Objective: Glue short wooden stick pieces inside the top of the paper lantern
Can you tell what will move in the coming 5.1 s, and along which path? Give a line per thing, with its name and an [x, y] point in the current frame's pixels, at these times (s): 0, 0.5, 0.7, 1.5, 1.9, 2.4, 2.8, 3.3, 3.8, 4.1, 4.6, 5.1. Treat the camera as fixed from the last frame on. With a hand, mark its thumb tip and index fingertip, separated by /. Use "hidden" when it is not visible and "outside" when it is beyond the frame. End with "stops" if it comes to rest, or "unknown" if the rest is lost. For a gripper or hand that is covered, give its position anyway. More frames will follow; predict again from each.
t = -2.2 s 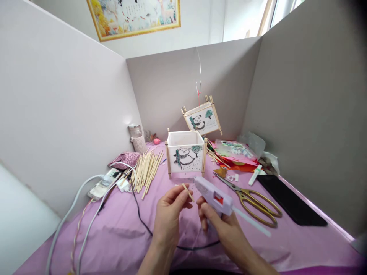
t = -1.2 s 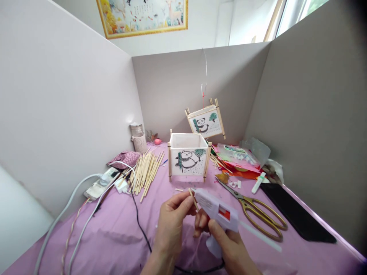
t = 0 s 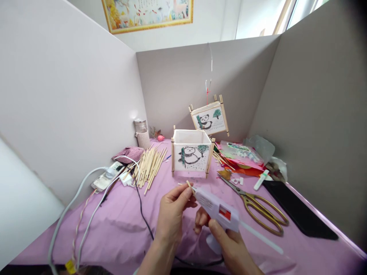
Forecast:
lavender hot glue gun: [218, 210] [220, 216] [220, 216] [218, 216] [209, 206] [201, 192] [197, 166] hidden hidden hidden hidden hidden
short wooden stick piece: [191, 189] [185, 186] [185, 186] [184, 185] [175, 176] [178, 149] [179, 135] [179, 139] stops
left hand: [193, 187]/[194, 185] [185, 183]/[185, 180] [185, 183]/[184, 179] [184, 183]/[184, 178] [174, 173]/[173, 169] [175, 126]/[179, 126] [180, 132]/[181, 137] [179, 135]/[180, 141] [180, 136]/[181, 142] [178, 136]/[181, 143] [168, 126]/[172, 127] [172, 135]/[178, 133]
right hand: [210, 217]/[202, 228] [211, 223]/[202, 236] [211, 223]/[203, 236] [208, 222]/[202, 234] [206, 213]/[211, 217] [211, 190]/[208, 185] [192, 132]/[192, 137] [192, 142]/[193, 145] [193, 143]/[194, 146] [193, 143]/[194, 146] [186, 136]/[189, 140] [177, 139]/[182, 144]

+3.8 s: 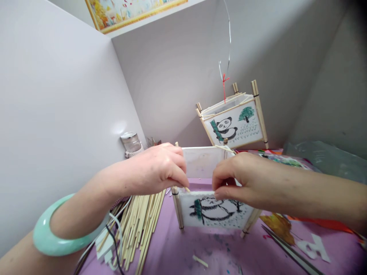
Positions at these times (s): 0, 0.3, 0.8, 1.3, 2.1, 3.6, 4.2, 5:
short wooden stick piece: [186, 188] [185, 189] [180, 185] [181, 183] [180, 179] [181, 185] [180, 183] [182, 186]
left hand: [187, 181]/[191, 197] [184, 180]/[191, 197] [161, 158]/[170, 158] [172, 170]/[183, 164] [175, 170]/[185, 169] [171, 198]/[178, 192] [172, 195]/[176, 196] [171, 193]/[175, 193]
right hand: [216, 191]/[221, 201] [217, 192]/[220, 200] [200, 177]/[207, 187] [183, 180]/[192, 191] [188, 181]/[192, 191] [190, 181]/[189, 191] [186, 183]/[192, 193] [185, 178]/[199, 190]

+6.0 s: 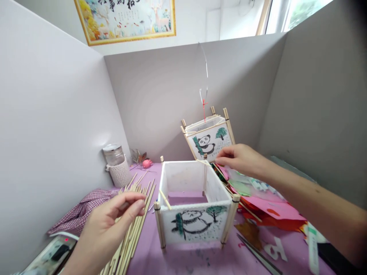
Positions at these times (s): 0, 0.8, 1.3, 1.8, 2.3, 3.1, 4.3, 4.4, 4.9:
short wooden stick piece: [202, 162] [205, 220] outside outside hidden hidden hidden hidden hidden
left hand: [143, 203]/[143, 200] outside/[198, 240] outside outside unknown
right hand: [215, 160]/[219, 165] [216, 222]/[219, 238] outside unknown

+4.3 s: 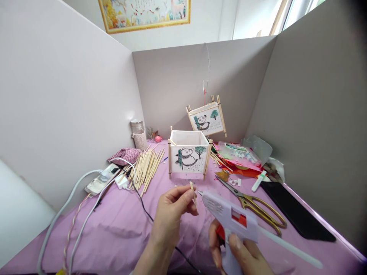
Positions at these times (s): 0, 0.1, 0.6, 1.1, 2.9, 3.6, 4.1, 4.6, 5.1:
short wooden stick piece: [193, 194] [192, 193] [188, 187] [188, 187] [203, 128] [202, 128] [199, 127] [196, 128] [196, 130]
left hand: [195, 190]/[197, 189] [193, 189]/[195, 189] [190, 185]/[192, 184] [189, 185]/[190, 183] [201, 128]/[200, 131] [201, 130]/[202, 132] [184, 114]/[185, 116] [177, 119]/[176, 121] [177, 124]/[176, 128]
right hand: [226, 232]/[213, 248] [224, 232]/[213, 249] [219, 235]/[210, 252] [219, 237]/[211, 254] unknown

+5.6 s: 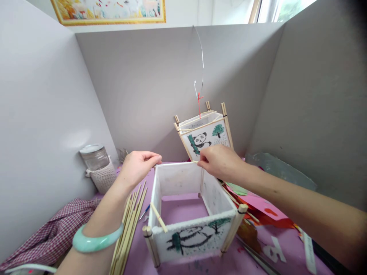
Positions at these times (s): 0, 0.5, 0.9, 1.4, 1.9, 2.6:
left hand: [161, 156]/[162, 162] [160, 157]/[159, 161] [161, 158]/[160, 162] [160, 157]/[160, 162] [159, 159]/[159, 162] [150, 158]/[147, 153]
right hand: [201, 161]/[204, 165] [202, 160]/[203, 164] [202, 162]/[203, 167] [201, 162]/[202, 167] [200, 162]/[203, 166] [205, 156]/[214, 165]

